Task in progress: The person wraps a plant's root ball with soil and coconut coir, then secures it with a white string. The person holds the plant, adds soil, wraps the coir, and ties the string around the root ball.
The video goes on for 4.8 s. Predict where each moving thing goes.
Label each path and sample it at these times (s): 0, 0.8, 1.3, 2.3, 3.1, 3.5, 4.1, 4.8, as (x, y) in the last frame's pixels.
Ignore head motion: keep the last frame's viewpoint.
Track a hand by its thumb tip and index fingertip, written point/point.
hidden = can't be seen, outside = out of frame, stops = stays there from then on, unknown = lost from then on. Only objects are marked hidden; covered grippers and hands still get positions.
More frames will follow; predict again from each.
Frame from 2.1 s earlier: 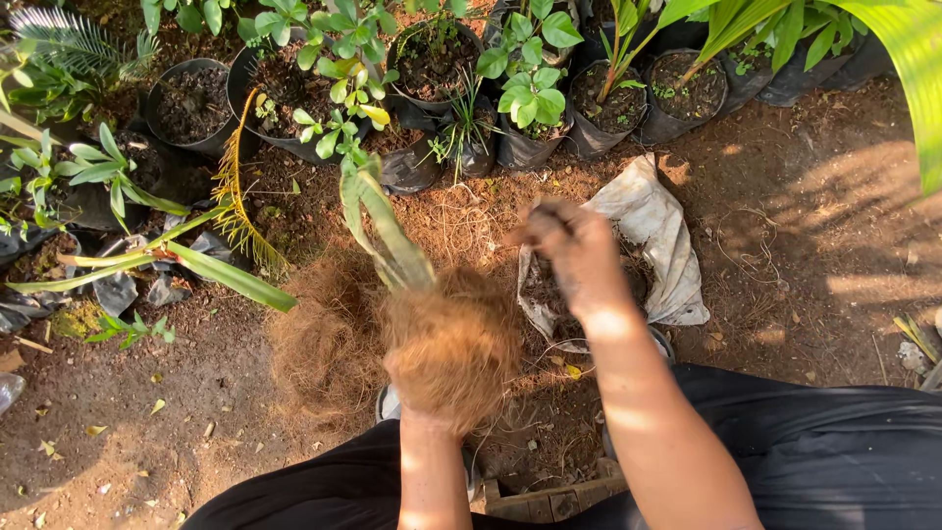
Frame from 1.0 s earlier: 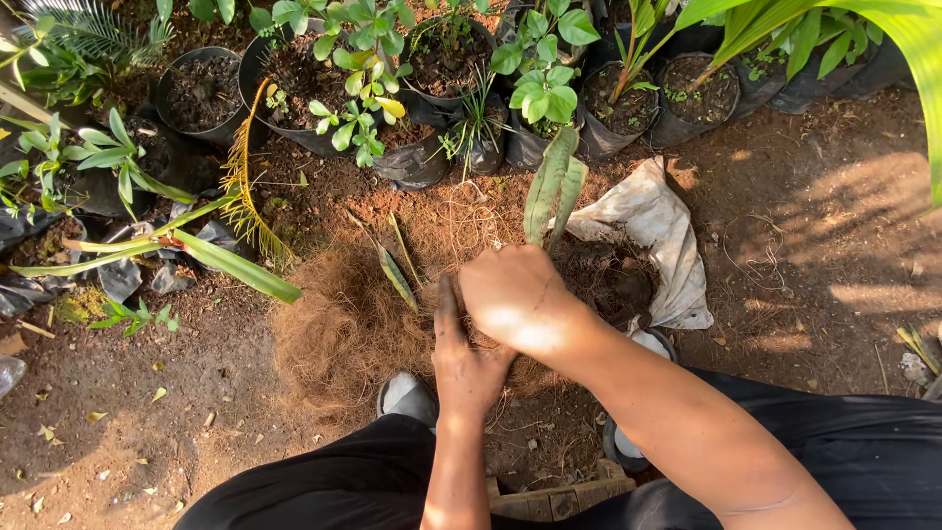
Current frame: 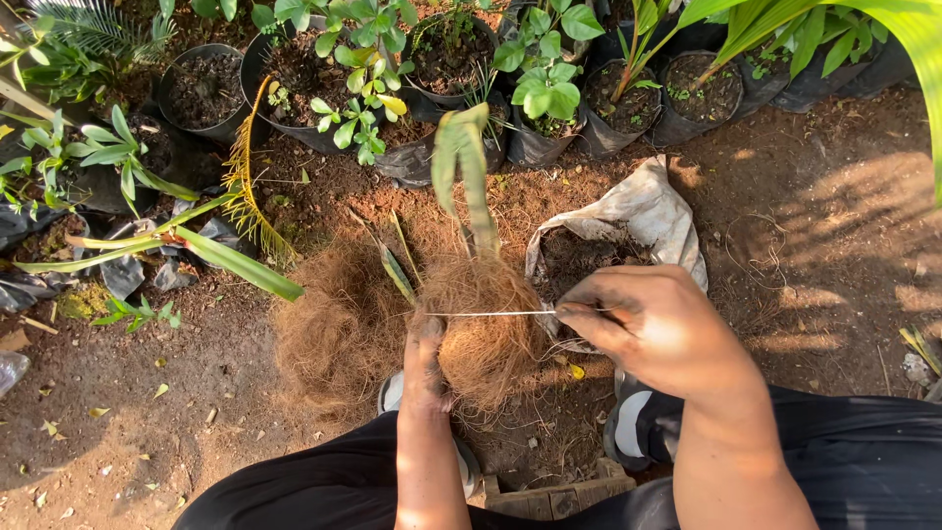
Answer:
snake plant with coir-wrapped root ball: (480, 321) (483, 355) (536, 362) (538, 360) (491, 311) (419, 289) (424, 296) (417, 302)
white string: (493, 314) (461, 402) hidden hidden (463, 301) (579, 280) (431, 314) (463, 319)
left hand: (438, 322)/(440, 290) (421, 339)/(472, 315) (483, 342)/(489, 312) (537, 364)/(492, 317) (474, 312)/(448, 301) (376, 318)/(381, 306) (404, 325)/(387, 317) (374, 332)/(369, 323)
right hand: (562, 320)/(570, 305) (522, 284)/(524, 275) (481, 281)/(471, 264) (451, 295)/(471, 278) (512, 212)/(498, 192) (894, 254)/(904, 228) (499, 298)/(500, 267) (639, 250)/(630, 259)

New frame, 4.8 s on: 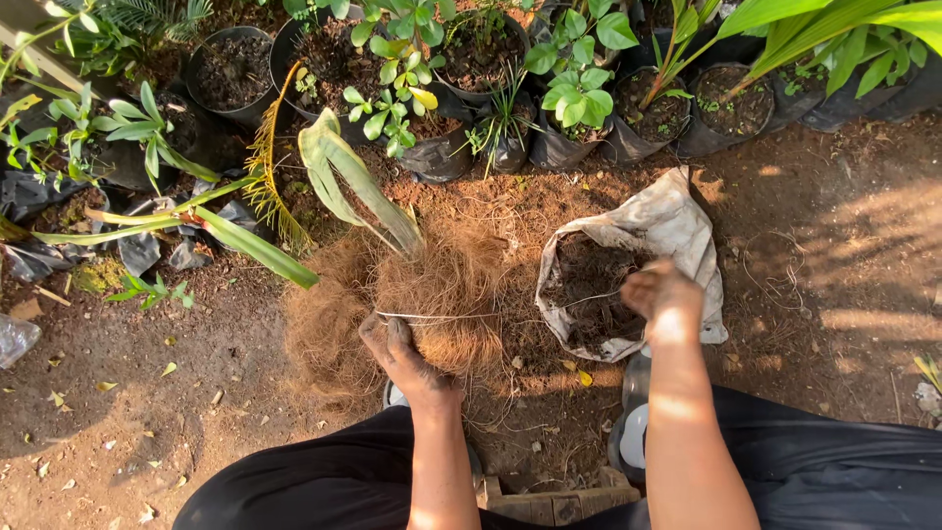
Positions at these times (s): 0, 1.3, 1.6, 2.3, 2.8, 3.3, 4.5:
snake plant with coir-wrapped root ball: (439, 294) (453, 301) (433, 297) (530, 347) (538, 332) (542, 342) (420, 293)
white string: (478, 315) (478, 333) (470, 319) (507, 371) (518, 325) (524, 325) (427, 318)
left hand: (394, 322)/(389, 313) (408, 324)/(420, 286) (373, 319)/(397, 287) (473, 333)/(482, 301) (515, 330)/(451, 300) (545, 351)/(481, 291) (400, 374)/(380, 306)
right hand: (661, 257)/(651, 266) (536, 353)/(525, 335) (570, 321)/(570, 320) (511, 277)/(504, 269) (625, 217)/(614, 227) (445, 274)/(443, 286) (542, 295)/(554, 262)

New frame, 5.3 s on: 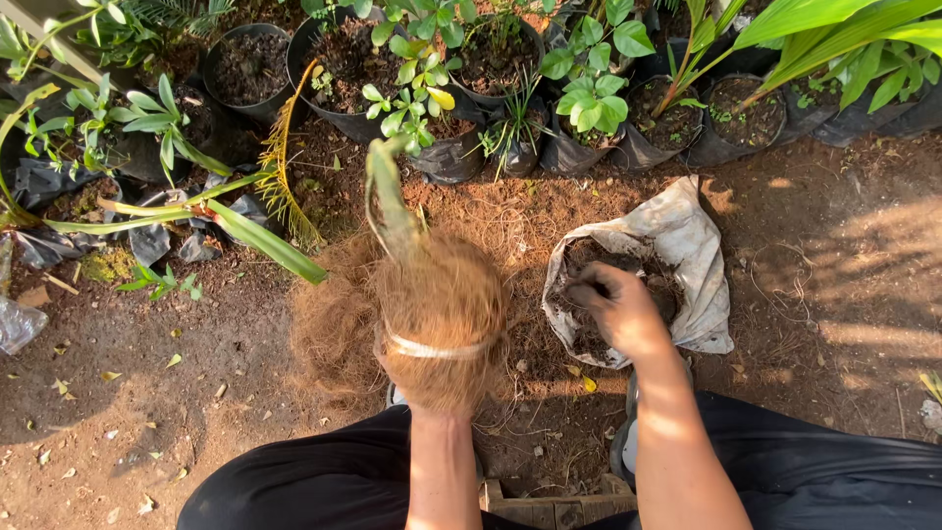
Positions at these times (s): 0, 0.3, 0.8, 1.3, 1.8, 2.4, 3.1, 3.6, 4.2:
snake plant with coir-wrapped root ball: (439, 312) (536, 367) (587, 374) (577, 368) (563, 358) (576, 361) (463, 290) (461, 298) (475, 319)
white string: (439, 350) (497, 391) (549, 371) (539, 371) (542, 350) (555, 338) (566, 277) (463, 318) (470, 349)
left hand: (382, 319)/(420, 283) (459, 330)/(506, 320) (536, 363)/(527, 326) (518, 342)/(521, 315) (522, 334)/(503, 310) (563, 356)/(505, 305) (418, 313)/(427, 304) (412, 325)/(436, 291) (414, 320)/(467, 282)
right hand: (574, 291)/(569, 294) (527, 261)/(525, 237) (489, 273)/(482, 263) (498, 268)/(491, 248) (648, 194)/(644, 198) (507, 255)/(499, 256) (801, 235)/(806, 213) (552, 310)/(547, 274) (583, 296)/(576, 292)

